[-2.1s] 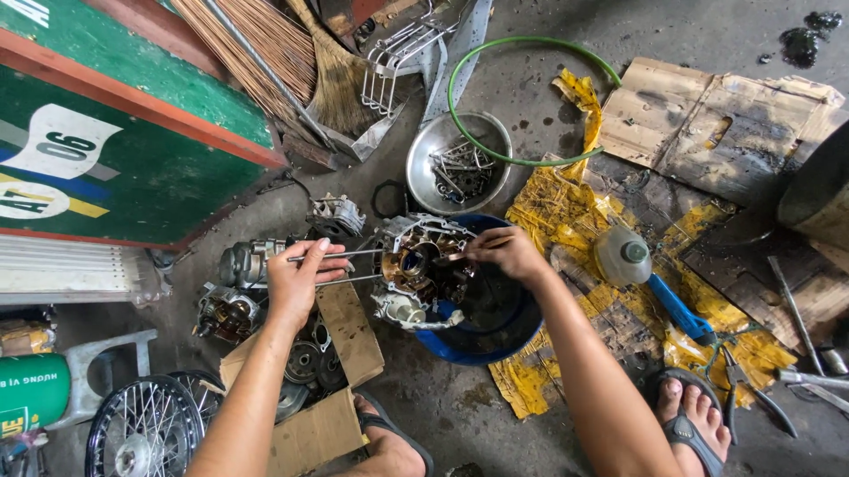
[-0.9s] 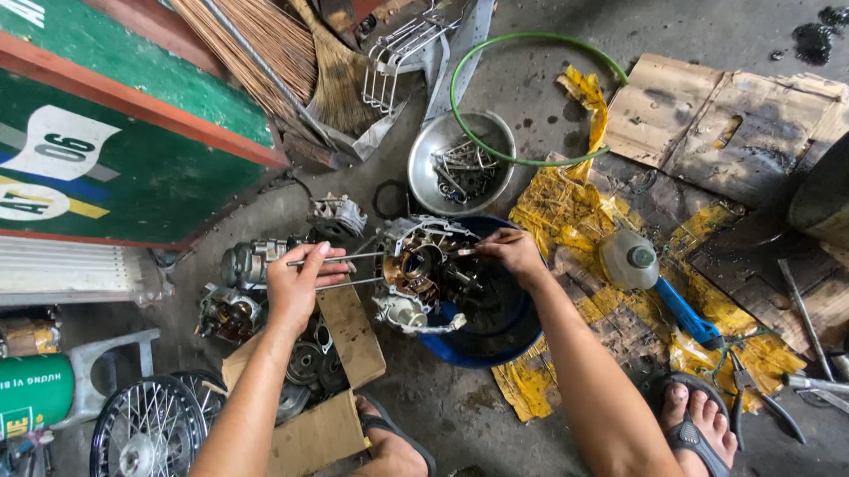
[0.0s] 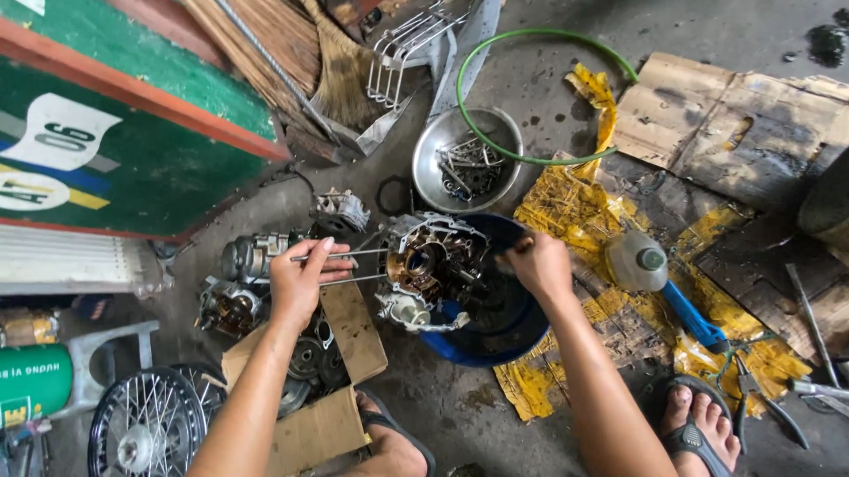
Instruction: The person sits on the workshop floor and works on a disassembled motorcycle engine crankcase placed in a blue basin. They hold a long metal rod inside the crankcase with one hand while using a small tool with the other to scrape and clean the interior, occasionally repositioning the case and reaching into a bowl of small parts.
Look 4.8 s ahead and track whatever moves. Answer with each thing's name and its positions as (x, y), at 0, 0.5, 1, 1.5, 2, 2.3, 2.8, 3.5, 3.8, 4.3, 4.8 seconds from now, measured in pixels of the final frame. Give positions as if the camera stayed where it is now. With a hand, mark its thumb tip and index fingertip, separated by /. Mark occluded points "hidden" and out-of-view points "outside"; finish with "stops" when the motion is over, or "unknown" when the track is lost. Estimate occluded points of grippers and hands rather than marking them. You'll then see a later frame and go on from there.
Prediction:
wooden-handled cleaning brush: (511, 253) (490, 261) (504, 285) (526, 263) (463, 288) (453, 308) (458, 299) (444, 313) (443, 311) (529, 262) (519, 270)
left hand: (325, 241)/(336, 244) (325, 239)/(336, 244) (326, 239)/(337, 244) (327, 238)/(339, 242) (328, 238)/(338, 241) (328, 238)/(339, 240) (329, 238)/(339, 242) (326, 239)/(337, 243) (326, 240)/(337, 244) (310, 247)/(321, 245) (303, 251)/(337, 253)
right hand: (505, 253)/(517, 250) (494, 265)/(494, 263) (506, 284)/(504, 288) (517, 254)/(524, 261) (455, 291)/(461, 285) (450, 313)/(451, 303) (450, 303)/(455, 300) (448, 317)/(452, 314) (447, 322)/(452, 321) (522, 260)/(533, 267) (516, 270)/(528, 267)

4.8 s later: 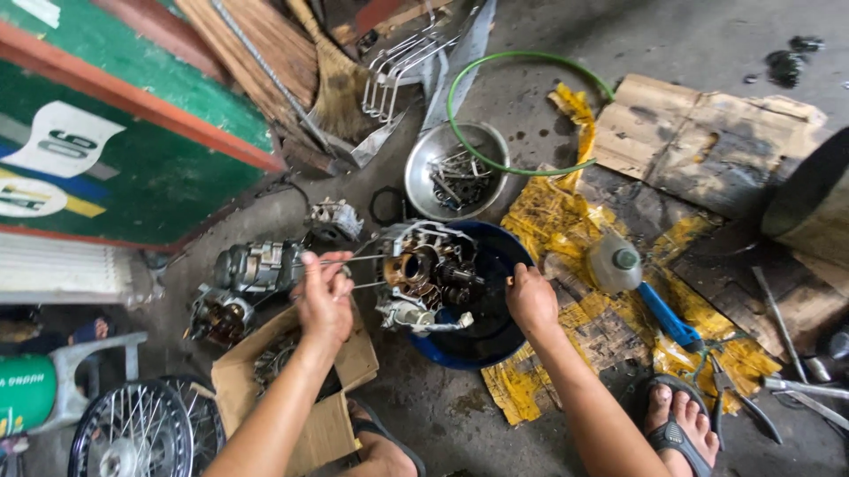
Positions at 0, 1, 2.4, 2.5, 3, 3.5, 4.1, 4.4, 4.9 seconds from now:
wooden-handled cleaning brush: (512, 280) (453, 257) (450, 259) (461, 253) (527, 264) (468, 267) (456, 258) stops
left hand: (304, 255)/(337, 258) (301, 256)/(314, 261) (303, 255)/(319, 260) (295, 258)/(318, 261) (295, 234)/(334, 246) (328, 224)/(356, 242) (328, 212)/(354, 232) (329, 212)/(354, 232) (317, 219)/(345, 238)
right hand: (509, 280)/(521, 277) (459, 264)/(454, 256) (459, 271)/(454, 261) (469, 268)/(464, 259) (515, 262)/(523, 267) (473, 279)/(467, 267) (463, 274)/(451, 257) (462, 272)/(455, 262) (464, 273)/(456, 264)

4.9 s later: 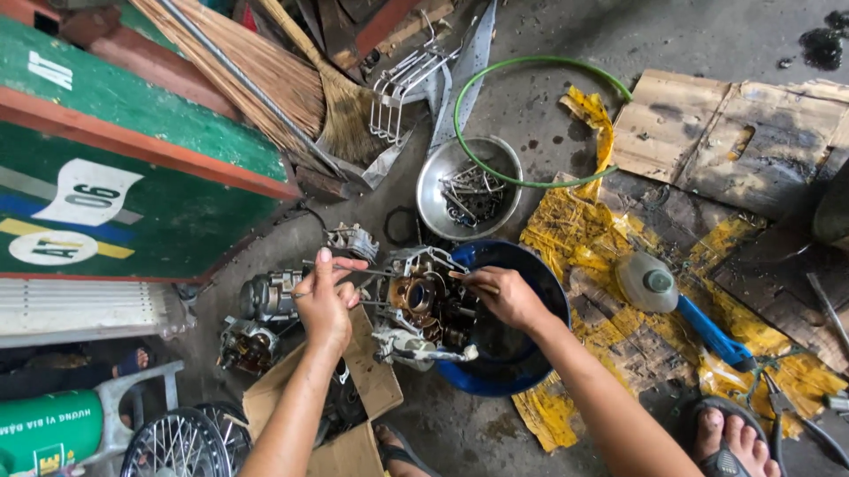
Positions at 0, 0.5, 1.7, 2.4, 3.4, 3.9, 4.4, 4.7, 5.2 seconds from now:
wooden-handled cleaning brush: (464, 277) (488, 292) (451, 288) (479, 292) (534, 272) (493, 305) (488, 319) (487, 321) (540, 294)
left hand: (320, 254)/(350, 269) (314, 263)/(342, 277) (298, 280)/(327, 287) (308, 281)/(334, 286) (299, 268)/(329, 279) (285, 271)/(311, 277) stops
right hand: (476, 293)/(468, 284) (486, 294)/(488, 292) (462, 308)/(452, 296) (486, 311)/(475, 300) (526, 276)/(529, 278) (503, 291)/(497, 296) (502, 304)/(493, 309) (501, 309)/(494, 315) (529, 294)/(535, 294)

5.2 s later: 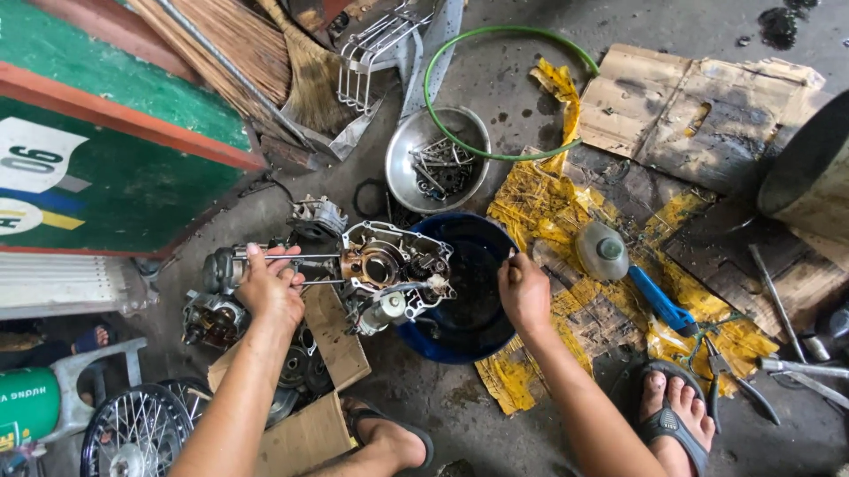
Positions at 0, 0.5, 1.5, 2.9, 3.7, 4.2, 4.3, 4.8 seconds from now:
metal engine crankcase with long studs: (389, 273) (391, 278) (390, 277) (408, 271) (423, 272) (443, 269) stops
wooden-handled cleaning brush: (513, 266) (445, 288) (454, 302) (505, 235) (479, 321) (507, 252) (496, 243) (472, 246)
left hand: (249, 246)/(277, 254) (250, 247)/(279, 256) (253, 246)/(281, 256) (338, 263)/(317, 260) (334, 285)/(309, 277) (346, 291)/(335, 281) (350, 288)/(340, 280) (348, 281)/(336, 278)
right hand: (502, 266)/(509, 266) (447, 290)/(445, 287) (458, 295)/(455, 290) (490, 243)/(502, 240) (483, 333)/(479, 324) (504, 256)/(503, 253) (495, 241)/(491, 238) (473, 263)/(468, 251)

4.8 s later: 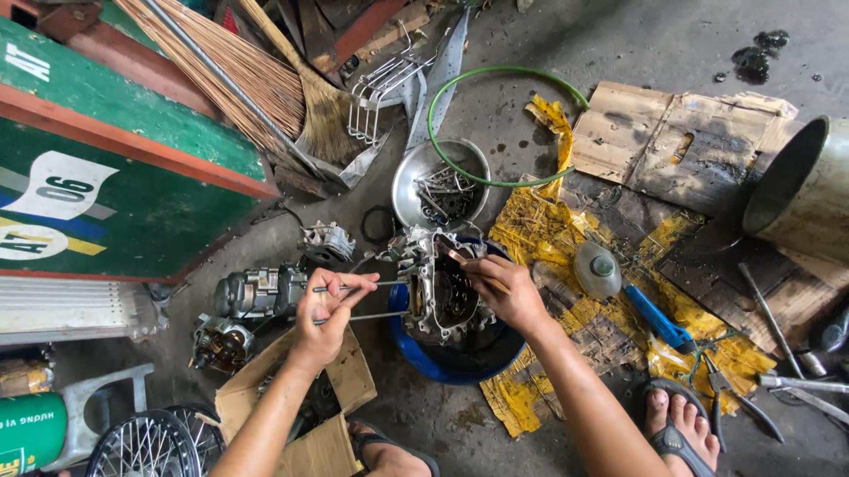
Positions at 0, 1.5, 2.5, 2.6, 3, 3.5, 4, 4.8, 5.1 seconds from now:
metal engine crankcase with long studs: (443, 284) (442, 288) (419, 284) stops
wooden-handled cleaning brush: (467, 265) (523, 279) (486, 287) (492, 277) (481, 273) (452, 289) (455, 284) (491, 286) (492, 280)
left hand: (349, 297)/(338, 294) (342, 309)/(336, 302) (315, 309)/(306, 300) stops
right hand: (469, 282)/(464, 269) (514, 290)/(521, 298) (479, 299)/(492, 300) (489, 280)/(496, 274) (480, 270)/(478, 263) (451, 286)/(448, 279) (454, 282)/(454, 272) (492, 284)/(495, 288) (482, 280)/(486, 281)

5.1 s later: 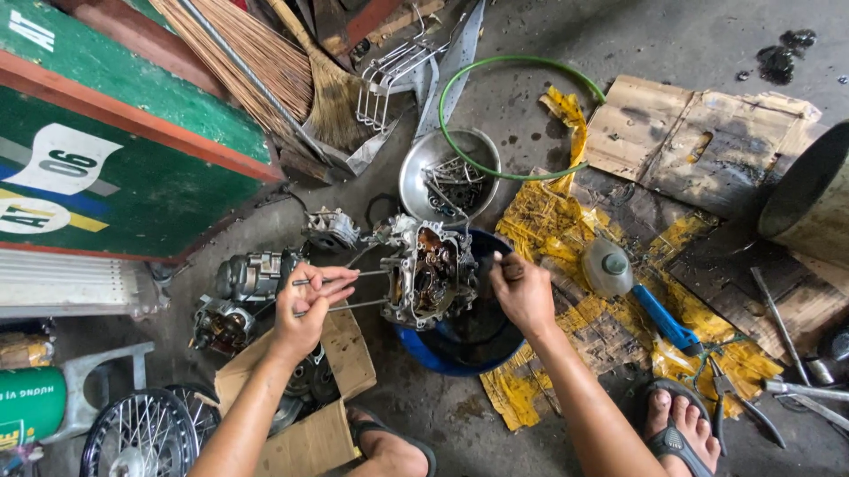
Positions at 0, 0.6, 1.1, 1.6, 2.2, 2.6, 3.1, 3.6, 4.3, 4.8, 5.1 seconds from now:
metal engine crankcase with long studs: (428, 273) (427, 271) (430, 269) (425, 272) (427, 267) (423, 272) (428, 271) (421, 272) (418, 267) (412, 273) (407, 274)
wooden-handled cleaning brush: (503, 269) (456, 273) (509, 260) (469, 265) (446, 266) (453, 268) (508, 281) (449, 260) (447, 268) (506, 291) (463, 259)
left hand: (323, 295)/(319, 285) (326, 291)/(322, 283) (323, 288)/(319, 280) (324, 290)/(320, 282) (332, 280)/(325, 277) stops
right hand: (493, 269)/(496, 270) (458, 275)/(458, 267) (504, 262)/(508, 259) (474, 257)/(471, 255) (454, 261)/(451, 261) (455, 268)/(451, 267) (507, 277)/(512, 274) (458, 258)/(451, 254) (447, 276)/(441, 272) (504, 287)/(509, 289) (453, 262)/(466, 269)

